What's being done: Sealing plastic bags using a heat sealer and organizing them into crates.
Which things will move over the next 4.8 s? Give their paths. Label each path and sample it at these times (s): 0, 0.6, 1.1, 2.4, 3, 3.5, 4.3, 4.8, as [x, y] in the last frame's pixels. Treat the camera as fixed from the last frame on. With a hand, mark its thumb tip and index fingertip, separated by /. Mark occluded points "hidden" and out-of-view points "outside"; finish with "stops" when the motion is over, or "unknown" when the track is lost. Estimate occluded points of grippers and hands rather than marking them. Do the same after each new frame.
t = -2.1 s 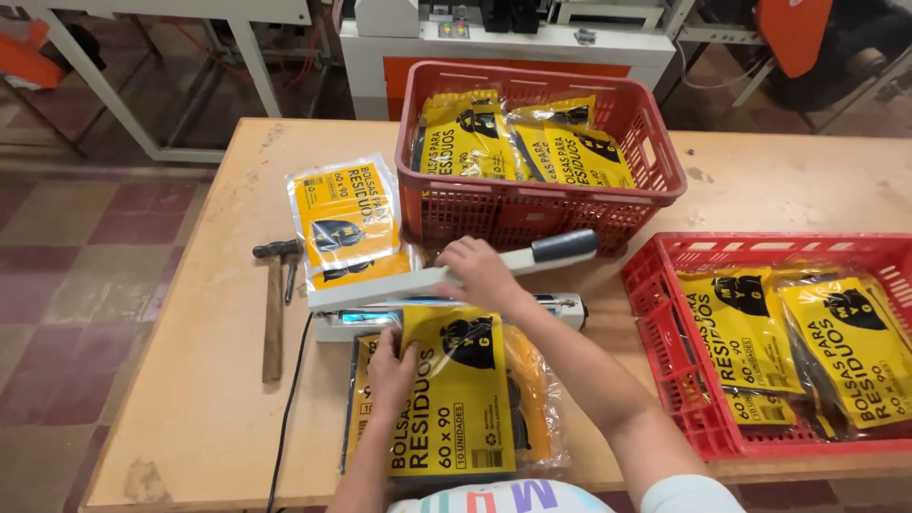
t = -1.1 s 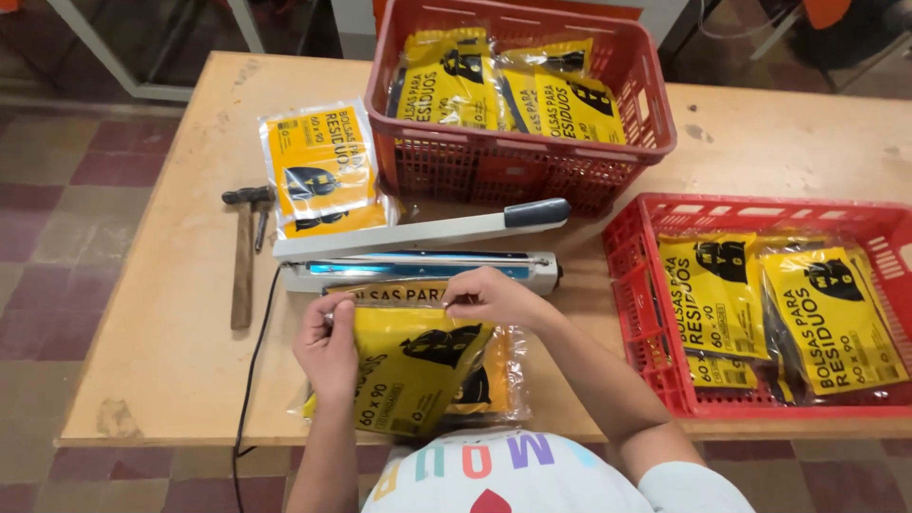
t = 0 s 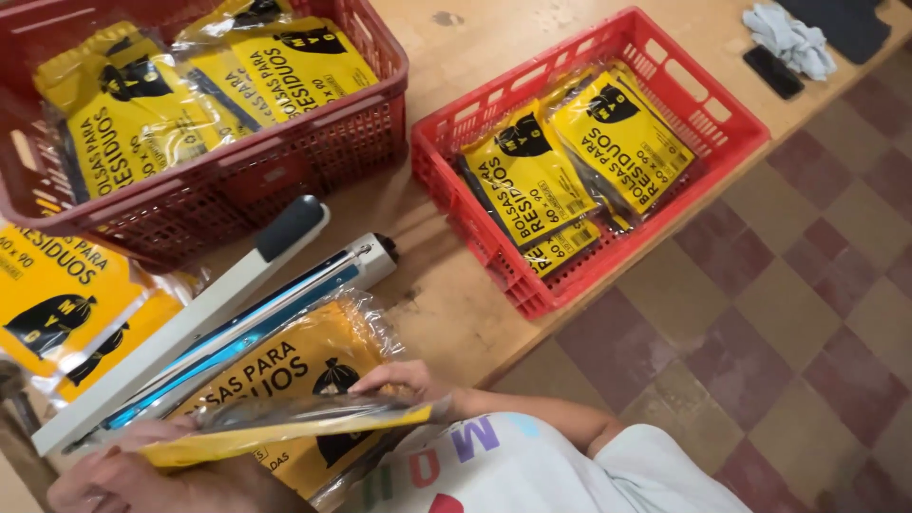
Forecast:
white heat sealer arm with dark grip: [185, 322] [185, 322] [185, 322] [185, 322] [185, 322] [185, 322] [185, 322] [212, 322]
yellow 60x90 garbage bag pack: [285, 432] [601, 120] [550, 194] stops
yellow 60x90 garbage bag pack: [292, 71] [292, 71] [292, 71] outside [229, 453] [298, 410] [317, 411] [303, 416]
left hand: [85, 463]/[117, 459] [216, 412]/[220, 413] [301, 378]/[303, 383] [293, 371]/[295, 367] [81, 493]/[125, 401] [156, 442]/[214, 393] [191, 407]/[202, 401] [176, 414]/[200, 406]
right hand: [376, 419]/[356, 389] [665, 82]/[665, 79] [321, 88]/[324, 64] outside [214, 444]/[163, 390] [302, 366]/[314, 322] [333, 299]/[345, 305] [206, 291]/[234, 270]

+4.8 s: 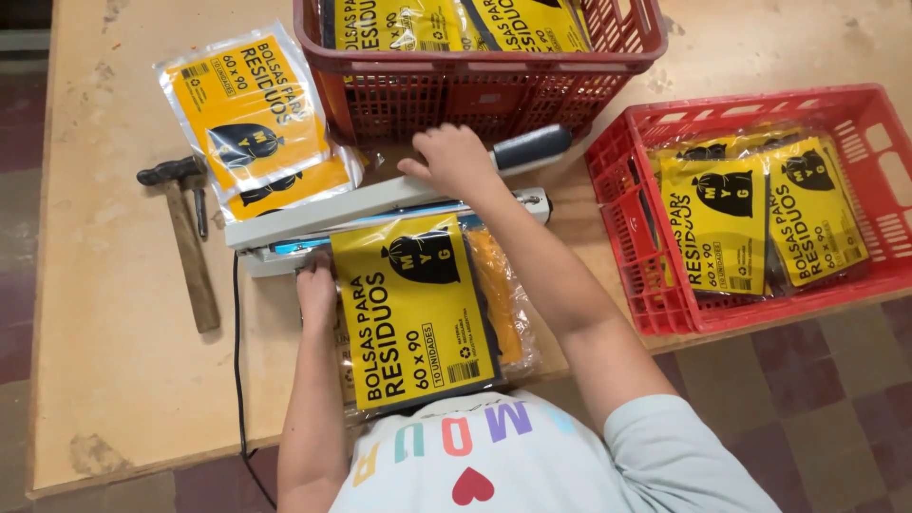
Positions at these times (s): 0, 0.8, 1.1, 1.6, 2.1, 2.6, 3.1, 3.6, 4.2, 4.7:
white heat sealer arm with dark grip: [403, 190] [386, 208] [386, 208] [384, 206] [403, 183] stops
yellow 60x90 garbage bag pack: [416, 311] [411, 314] [413, 313] [410, 311] [413, 312] [432, 310] [567, 274] [710, 221] stops
yellow 60x90 garbage bag pack: [399, 24] [399, 24] [399, 24] [399, 24] [399, 24] [399, 24] [399, 24] [399, 24] [399, 24] outside
left hand: [331, 256]/[340, 261] [355, 267]/[348, 271] [373, 278]/[348, 282] [378, 280]/[353, 278] [381, 289]/[349, 290] [369, 296]/[365, 287] [417, 287]/[420, 288] [427, 288]/[429, 282] [430, 302]/[427, 301] [440, 289]/[441, 292]
right hand: [402, 162]/[425, 156] [394, 195]/[428, 198] [392, 194]/[428, 199] [394, 195]/[427, 196] [425, 214]/[431, 204] [487, 310]/[484, 310] [687, 256]/[678, 250] [776, 153]/[800, 138] [431, 14]/[454, 6] [412, 20]/[442, 12]

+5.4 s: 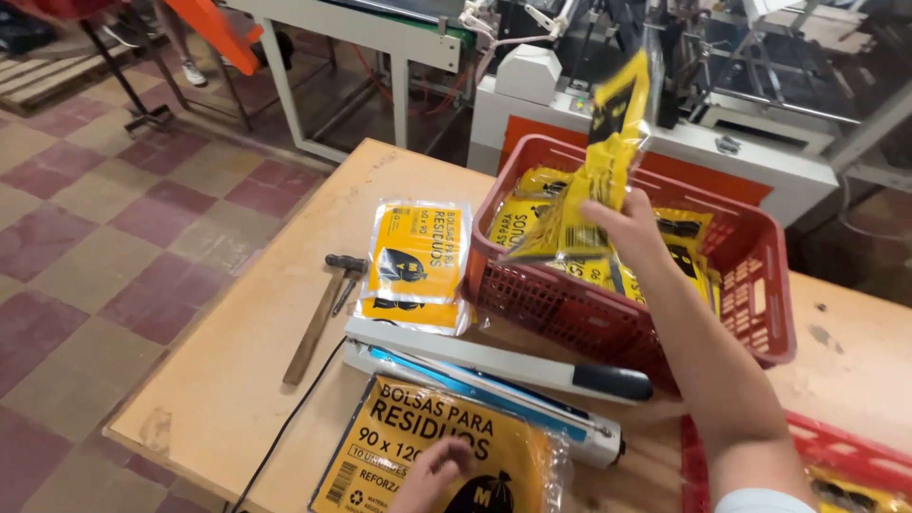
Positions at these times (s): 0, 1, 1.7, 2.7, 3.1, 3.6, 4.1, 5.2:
white heat sealer arm with dark grip: [496, 359] [496, 359] [496, 359] [496, 359] [486, 358] [474, 371] [475, 373] [485, 358]
yellow 60x90 garbage bag pack: [596, 178] [439, 492] [455, 484] [456, 479] [454, 478] [454, 482] [462, 467] [453, 477]
left hand: [454, 470]/[474, 457] [391, 459]/[396, 452] [422, 386]/[422, 387] [416, 378]/[415, 384] [413, 379]/[414, 384] [418, 398]/[412, 404] [423, 425]/[424, 427] [420, 439]/[419, 432]
right hand: [576, 212]/[574, 206] [507, 493]/[501, 480] [541, 425]/[543, 421] [541, 419]/[549, 421] [502, 341]/[519, 341] [490, 362]/[514, 376] [485, 361]/[509, 378] [529, 430]/[538, 421]

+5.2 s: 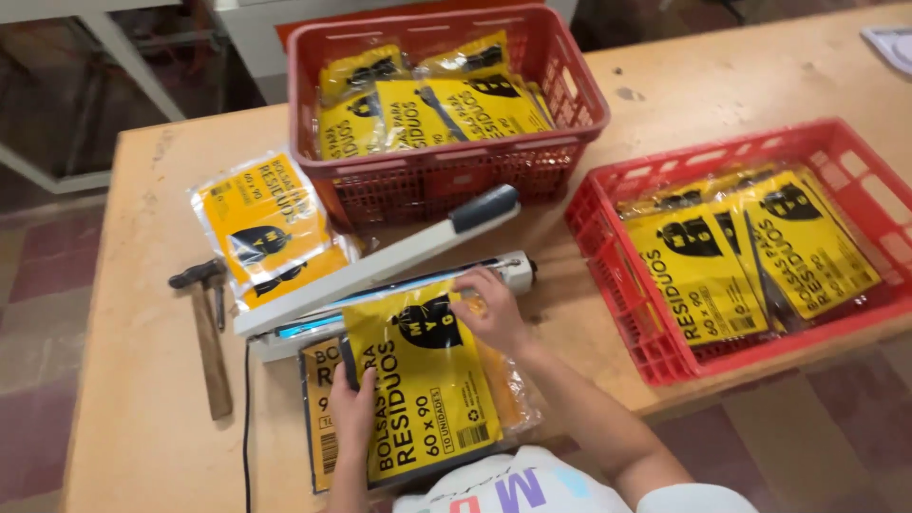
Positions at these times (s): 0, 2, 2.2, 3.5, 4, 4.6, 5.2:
white heat sealer arm with dark grip: [382, 264] [382, 264] [382, 264] [382, 264] [382, 264] [382, 289] [383, 292]
yellow 60x90 garbage bag pack: [420, 378] [687, 242] stops
yellow 60x90 garbage bag pack: [489, 108] [492, 68] [491, 17] [428, 388] [418, 385] [423, 384] [423, 376]
left hand: [373, 370]/[370, 366] [421, 375]/[423, 369] [422, 368]/[425, 359] [352, 342]/[353, 340] [342, 336]/[350, 339] [334, 333]/[342, 340] [357, 350]/[359, 350]
right hand: [452, 300]/[455, 289] [500, 92]/[498, 72] [515, 45]/[507, 14] [469, 297]/[469, 300] [428, 283]/[437, 286] [382, 272]/[413, 260] [382, 275]/[414, 265]

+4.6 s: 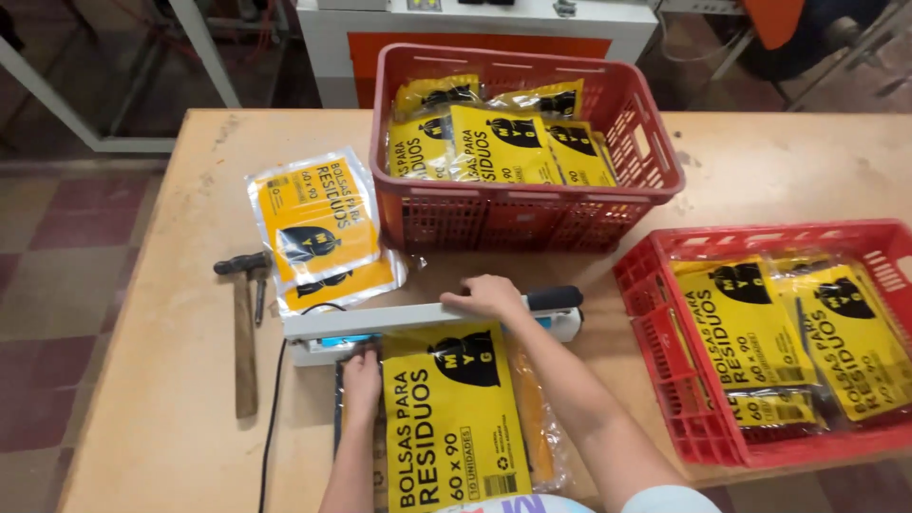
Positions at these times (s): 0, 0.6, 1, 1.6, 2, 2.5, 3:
white heat sealer arm with dark grip: [433, 313] [434, 316] [433, 315] [437, 310] [451, 305] stops
yellow 60x90 garbage bag pack: [449, 416] [452, 406] [451, 406] [451, 417] [461, 410] [526, 421] [701, 367]
left hand: [373, 348]/[377, 356] [397, 370]/[395, 370] [397, 372]/[397, 372] [410, 395]/[406, 384] [420, 423]/[417, 409] [446, 377]/[447, 373] [437, 385]/[444, 389]
right hand: [439, 297]/[464, 289] [437, 300]/[464, 293] [437, 299]/[465, 302] [452, 297]/[460, 293] [513, 399]/[536, 373] [578, 413]/[571, 415] [809, 392]/[791, 381]

